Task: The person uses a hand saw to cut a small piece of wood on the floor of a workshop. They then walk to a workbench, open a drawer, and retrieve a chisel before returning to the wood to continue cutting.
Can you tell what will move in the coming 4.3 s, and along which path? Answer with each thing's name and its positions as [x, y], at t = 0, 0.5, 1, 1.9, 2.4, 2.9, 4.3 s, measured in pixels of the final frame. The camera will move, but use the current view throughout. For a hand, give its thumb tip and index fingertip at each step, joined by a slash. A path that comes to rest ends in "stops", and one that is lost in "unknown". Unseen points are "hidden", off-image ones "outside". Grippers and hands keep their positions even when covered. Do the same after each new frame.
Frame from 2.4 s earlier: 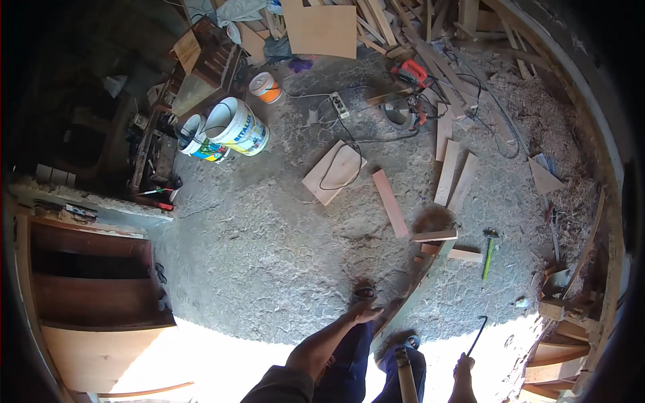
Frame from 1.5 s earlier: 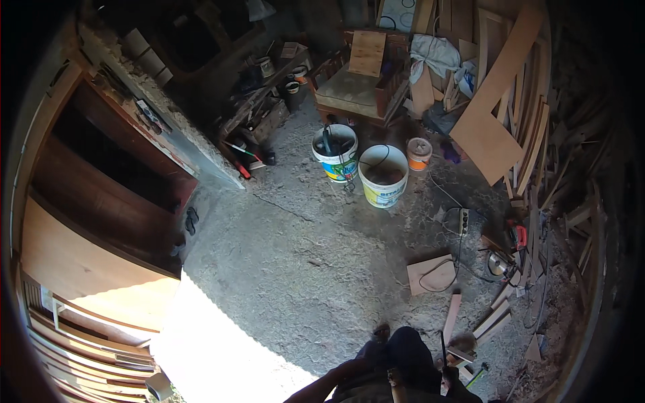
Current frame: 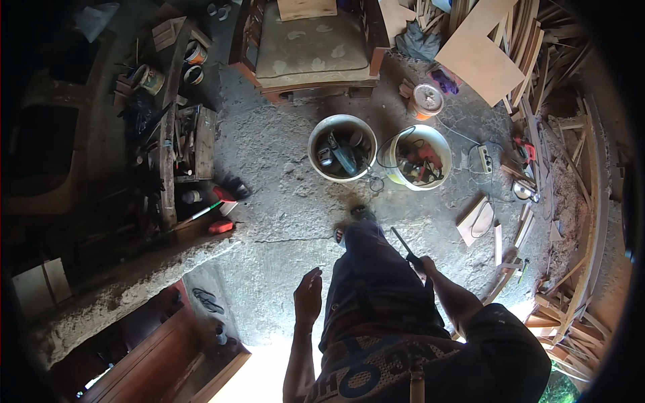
thin dark metal pry bar: [405, 245] hidden hidden [230, 96] [184, 59] [166, 67] hidden
cigarette: [417, 387] [417, 387] [295, 248] [176, 143] hidden hidden hidden
left hand: [317, 279]/[315, 271] [170, 295]/[151, 231] [34, 195]/[44, 156] [67, 94]/[79, 83] [165, 159]/[172, 175] [186, 135]/[196, 151] [214, 136]/[228, 146]
right hand: [409, 263]/[414, 267] [372, 233]/[377, 241] [327, 185]/[334, 193] [243, 94]/[252, 98] [193, 60]/[196, 60] [172, 71]/[175, 69] [141, 130]/[139, 133]

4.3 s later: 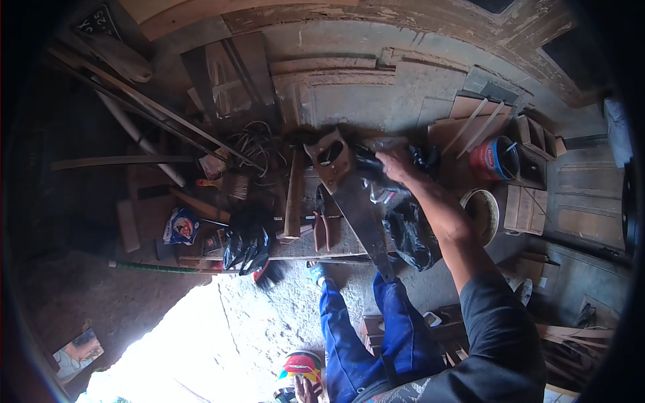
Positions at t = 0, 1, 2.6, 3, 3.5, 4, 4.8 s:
wooden tool drawer: [326, 255] [326, 255] [326, 255] [329, 244] [331, 240] [328, 258] [312, 254]
cigarette: hidden hidden hidden hidden [265, 250] [266, 257] [277, 263]
left hand: [307, 381]/[299, 376] [297, 370]/[289, 365] [269, 288]/[262, 271] [276, 251]/[268, 236] [281, 254]/[274, 236] [284, 254]/[269, 242] [294, 269]/[285, 254]
right hand: [386, 165]/[383, 156] [342, 242]/[336, 234] [314, 276]/[315, 272] [300, 259]/[307, 252] [301, 257]/[308, 254] [299, 287]/[299, 285] [336, 260]/[325, 245]

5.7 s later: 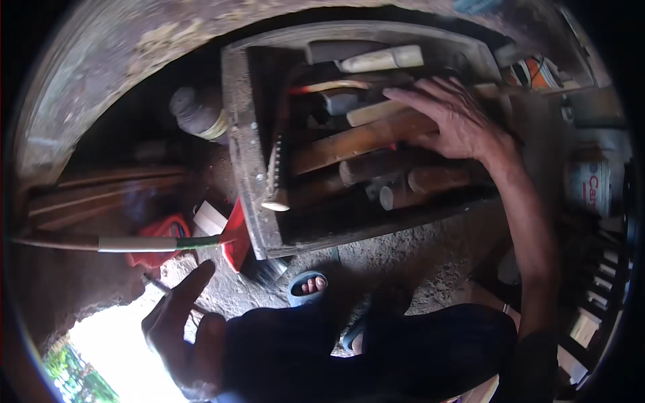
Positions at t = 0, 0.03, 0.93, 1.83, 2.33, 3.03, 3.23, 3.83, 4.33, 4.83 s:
cigarette: [158, 285] [156, 288] [200, 195] [205, 193] [209, 192] [202, 208] [216, 202] [302, 179] [328, 147] [328, 146]
file with worn brown wooden handle: [438, 179] [438, 179] [438, 179] [438, 179] [438, 179] [438, 179] [438, 179] [426, 173] [437, 106] [444, 163]
hammer with long dark wooden handle: [378, 167] [378, 167] [378, 167] [378, 167] [378, 167] [378, 167] [378, 167] [378, 167] [416, 68] [420, 76]
flat orange-brown wooden slat: [358, 143] [357, 141] [363, 144] [363, 157] [361, 80] [385, 64] stops
pale wooden marking gauge: [378, 111] [375, 110] [381, 117] [390, 128] [355, 51] hidden hidden hidden hidden hidden
left hand: [219, 305]/[206, 262] [212, 315]/[200, 266] [260, 195]/[214, 157] [271, 242]/[227, 213] [286, 190]/[219, 140] [282, 201]/[209, 151] [309, 196]/[224, 146] [331, 207]/[331, 149] [325, 174]/[349, 123] [339, 179]/[353, 120]
right hand: [417, 138]/[391, 91] [416, 138]/[391, 90] [416, 145]/[397, 98] [426, 155]/[401, 107] [407, 80]/[380, 35] [355, 160]/[344, 144] [346, 110]/[334, 68] [454, 182]/[431, 166] [462, 121]/[447, 92] [445, 169]/[444, 115]

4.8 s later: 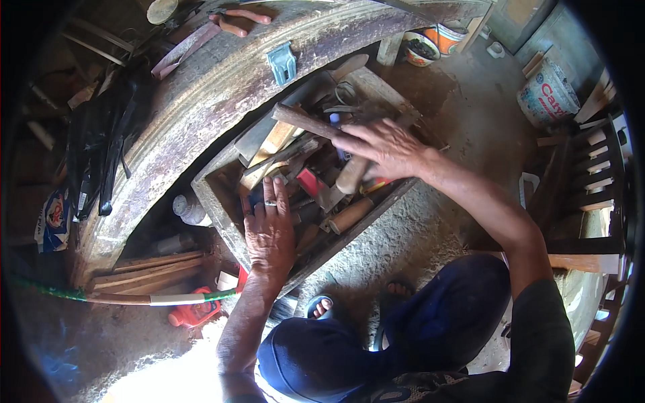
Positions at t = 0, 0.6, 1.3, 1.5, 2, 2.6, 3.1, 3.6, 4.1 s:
cigarette: [270, 204] [243, 173] [242, 190] [243, 189] [238, 195] [241, 249] [240, 250] [236, 251] [239, 246]
chisel with round tan wooden handle: [349, 216] [349, 216] [338, 192] [327, 158] [324, 176] [315, 164] [343, 218] stops
file with worn brown wooden handle: [352, 174] [322, 145] stops
hammer with long dark wooden handle: [310, 124] [307, 99] [328, 98] stops
left hand: [291, 221]/[275, 181] [277, 201]/[254, 155] [274, 208]/[250, 166] [277, 204]/[254, 165] [279, 208]/[249, 172] [281, 255]/[248, 219] stops
right hand: [369, 176]/[337, 141] [355, 141]/[318, 120] [348, 199]/[357, 186] [337, 172]/[344, 155] [337, 180]/[345, 165] [333, 179]/[341, 161] [354, 147]/[356, 145] [358, 95]/[355, 94] [363, 201]/[370, 203]

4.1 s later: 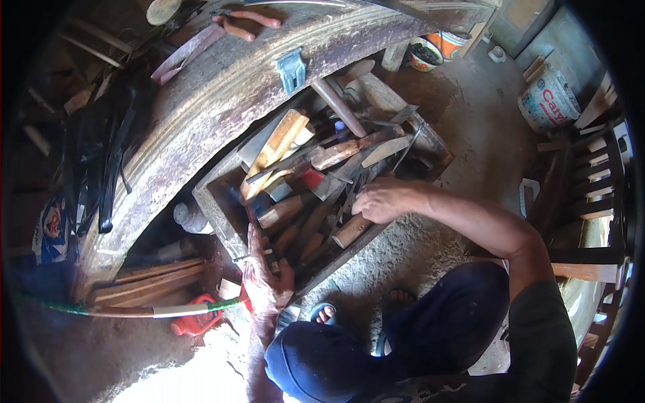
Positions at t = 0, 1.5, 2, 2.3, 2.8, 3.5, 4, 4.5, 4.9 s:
thick hooked steel crowbar: hidden hidden hidden hidden [344, 173] [406, 117] [406, 129] [468, 97] [593, 83]
cigarette: [243, 258] [269, 251] [268, 244] [263, 244] [253, 245] [246, 253] [239, 256] hidden hidden
left hand: [281, 264]/[250, 229] [285, 266]/[256, 229] [287, 263]/[258, 226] [281, 262]/[252, 227] [282, 264]/[251, 227] [279, 266]/[249, 228] [280, 264]/[247, 228] [290, 270]/[242, 237] outside/[228, 371]
right hand: [367, 211]/[373, 212] [372, 204]/[370, 206] [383, 205]/[382, 201] [381, 184]/[375, 175] [349, 157]/[328, 146] [437, 73]/[434, 65] [437, 66]/[419, 60] [459, 22]/[433, 12] [559, 39]/[501, 18]

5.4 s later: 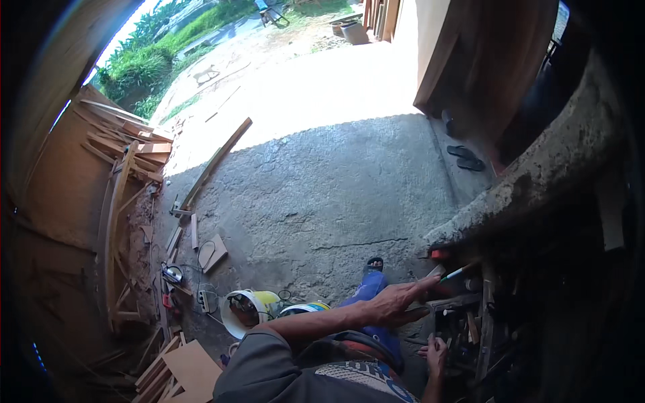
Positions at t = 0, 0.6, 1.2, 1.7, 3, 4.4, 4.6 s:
thick hooked steel crowbar: [433, 327] [344, 175] [241, 140] [204, 141] [156, 181] [163, 208] [162, 208]
cigarette: hidden [181, 165] [140, 124] [127, 133] [179, 172] stops
left hand: [423, 314]/[436, 274] [158, 176]/[166, 133] [116, 123]/[119, 110] [117, 148]/[119, 155] [189, 204]/[191, 211] [183, 212]/[182, 218] [183, 212]/[182, 217]
right hand: [431, 336]/[427, 339] [348, 182]/[347, 185] [248, 134]/[252, 135] [208, 133]/[211, 132] [156, 176]/[157, 179] [154, 215]/[158, 214] [154, 215]/[158, 214]

